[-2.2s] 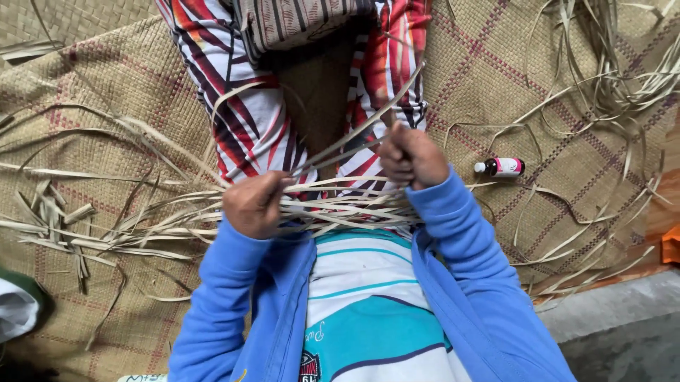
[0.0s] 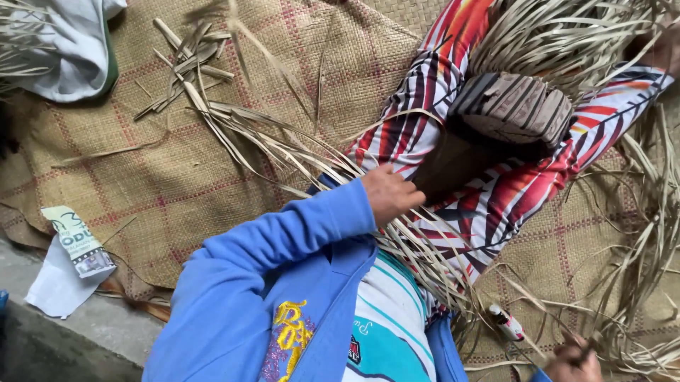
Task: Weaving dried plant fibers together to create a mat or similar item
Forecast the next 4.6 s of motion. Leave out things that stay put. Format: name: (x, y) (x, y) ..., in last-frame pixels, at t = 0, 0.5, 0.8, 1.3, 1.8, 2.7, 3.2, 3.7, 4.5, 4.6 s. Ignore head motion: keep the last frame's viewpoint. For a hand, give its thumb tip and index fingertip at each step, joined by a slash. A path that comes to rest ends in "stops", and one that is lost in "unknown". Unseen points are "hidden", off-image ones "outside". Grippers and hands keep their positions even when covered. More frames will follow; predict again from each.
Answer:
short bamboo scraping stick: (584, 353) (579, 329) (575, 312) (568, 279) (463, 185) hidden hidden hidden (451, 248) (466, 258)
long dried leaf strip: (425, 225) (411, 214) hidden hidden hidden hidden hidden hidden hidden hidden
long dried leaf strip: (404, 114) (404, 114) (375, 130) (364, 134) (379, 155) (359, 185) (328, 163) hidden hidden hidden
thin dried leaf strip: (320, 80) (320, 80) (320, 80) (320, 80) (320, 80) (320, 80) (320, 80) (320, 80) (414, 200) (413, 196)
left hand: (415, 200)/(411, 200) (401, 199)/(389, 188) (350, 106)/(353, 102) (357, 101)/(351, 108) (370, 139)/(379, 129) (228, 64)/(227, 67) (197, 104)/(195, 106) (323, 85)/(306, 72) (379, 202)/(377, 198) (384, 209)/(380, 203)

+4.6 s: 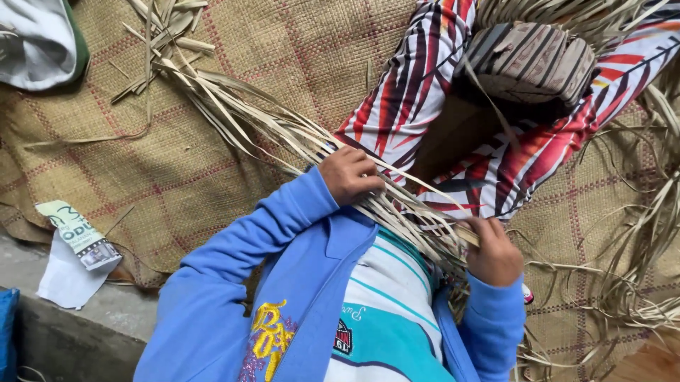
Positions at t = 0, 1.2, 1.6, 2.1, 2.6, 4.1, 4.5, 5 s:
short bamboo scraping stick: (469, 236) (579, 301) (582, 291) (479, 213) (536, 229) (548, 212) (491, 199) (487, 199)
thin dried leaf strip: (90, 139) (90, 139) (132, 122) (436, 201) (449, 183) (457, 153) (522, 200) (534, 216)
left hand: (386, 189)/(382, 182) (159, 116)/(147, 106) (171, 81)/(170, 81) (370, 187)/(373, 182) (274, 110)/(273, 107) (162, 25)/(154, 25) outside (183, 42)/(180, 40)
right hand: (463, 225)/(464, 223) (572, 294)/(573, 289) (559, 254)/(555, 248) (451, 195)/(436, 192) (540, 206)/(516, 200) (529, 181)/(521, 170) (465, 172)/(459, 162) (455, 172)/(456, 160)

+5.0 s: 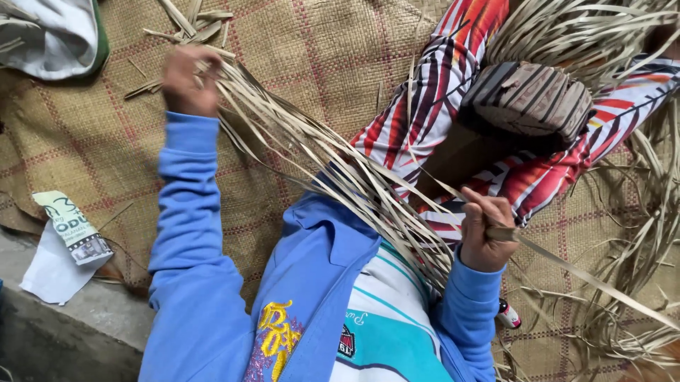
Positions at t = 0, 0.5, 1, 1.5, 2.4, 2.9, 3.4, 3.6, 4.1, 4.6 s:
short bamboo scraping stick: (499, 233) (425, 235) (454, 234) (498, 225) (529, 232) (526, 229) (524, 230) (525, 228) (532, 225) (594, 202)
thin dried leaf strip: (552, 258) (429, 246) (450, 237) (538, 152) hidden hidden hidden hidden hidden hidden
left hand: (215, 61)/(214, 59) (415, 210)/(416, 239) (426, 218)/(439, 223) (437, 230)/(454, 229) outside (175, 14)/(179, 17) (280, 44)/(289, 21) (282, 34)/(297, 15) (387, 104)/(395, 70) (417, 105)/(437, 68)
right hand: (469, 205)/(470, 194) (422, 207)/(424, 185) (463, 194)/(444, 179) (500, 183)/(499, 162) (518, 225)/(519, 212) (518, 219)/(517, 208) (515, 218)/(513, 210) (516, 217)/(514, 208) (503, 210)/(500, 197) (544, 192)/(555, 183)

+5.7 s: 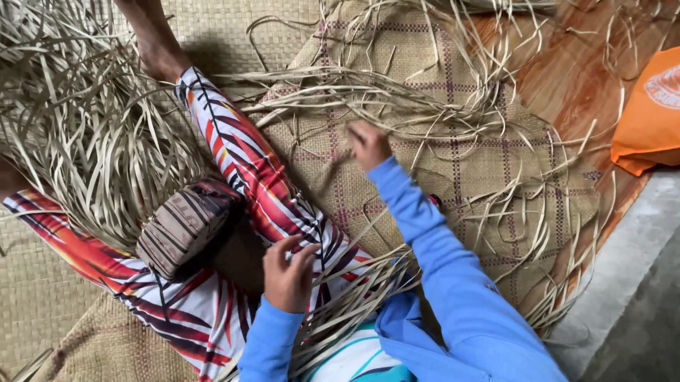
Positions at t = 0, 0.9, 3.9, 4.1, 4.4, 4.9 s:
short bamboo scraping stick: (331, 168) (331, 168) (331, 168) (331, 168) (337, 174) (346, 184)
pair of long dried leaf strips: hidden hidden hidden hidden (196, 178) (289, 164)
left hand: (310, 260)/(316, 247) (321, 249)/(329, 242) unknown
right hand: (346, 133)/(343, 129) (383, 110)/(378, 108) (404, 88)/(424, 102) (375, 83)/(377, 93) (368, 207)/(357, 200) (337, 189)/(326, 199)

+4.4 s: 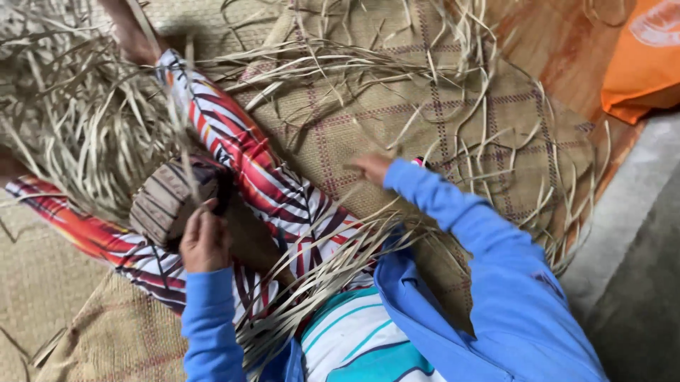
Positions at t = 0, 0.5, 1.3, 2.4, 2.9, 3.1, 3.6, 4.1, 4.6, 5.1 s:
short bamboo scraping stick: (303, 137) (323, 130) (310, 182) (256, 183) (272, 122) (293, 71) (308, 166) (261, 256) (244, 199) (294, 89)
pair of long dried leaf strips: (183, 149) (269, 126) (283, 153) (266, 157) (285, 185) (286, 192) (289, 187) (283, 172) (289, 167) (297, 192)
left hand: (206, 213)/(206, 204) (277, 179)/(283, 184) (286, 204)/(298, 207) (288, 224)/(293, 236) (281, 246)/(291, 252) (262, 306)/(279, 308) (269, 261)/(276, 272) (273, 252)/(283, 269) (280, 243)/(285, 261) (260, 309)/(273, 324)
right hand: (359, 171)/(347, 166) (313, 139)/(306, 152) (290, 190)/(274, 199) (254, 204)/(266, 186) (259, 137)/(275, 120) (289, 82)/(297, 80) (298, 178)/(295, 150) (246, 266)/(255, 245) (243, 212)/(264, 207) (286, 97)/(297, 105)

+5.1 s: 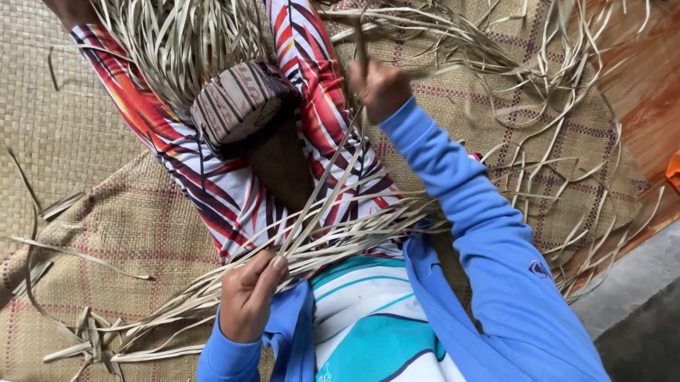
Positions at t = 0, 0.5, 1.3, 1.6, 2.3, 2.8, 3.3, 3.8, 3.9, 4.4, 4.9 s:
short bamboo scraping stick: (361, 58) (404, 92) (315, 158) (326, 93) (404, 98) (294, 177) (347, 78) (392, 81) (352, 140) (308, 200) (387, 59)
pair of long dried leaf strips: (342, 159) (341, 152) (378, 135) (340, 176) (338, 169) (366, 158) (332, 180) (297, 171) (313, 175) (352, 155) (326, 222)
left hand: (282, 262)/(290, 280) (295, 234)/(291, 253) (335, 201)/(331, 220) (326, 236)/(322, 259) (306, 243)/(303, 272) (321, 216)/(327, 231) (296, 280)/(306, 297) (263, 277)/(273, 282) (295, 252)/(300, 272) (317, 237)/(321, 239) (284, 346)/(277, 350)
right hand: (354, 63)/(360, 74) (394, 92)/(384, 99) (307, 168)/(332, 174) (316, 103)/(333, 102) (407, 100)/(381, 109) (291, 190)/(320, 200) (342, 85)/(353, 74) (375, 82)/(362, 90) (346, 153)/(337, 156) (301, 216)/(316, 220) (374, 71)/(380, 89)

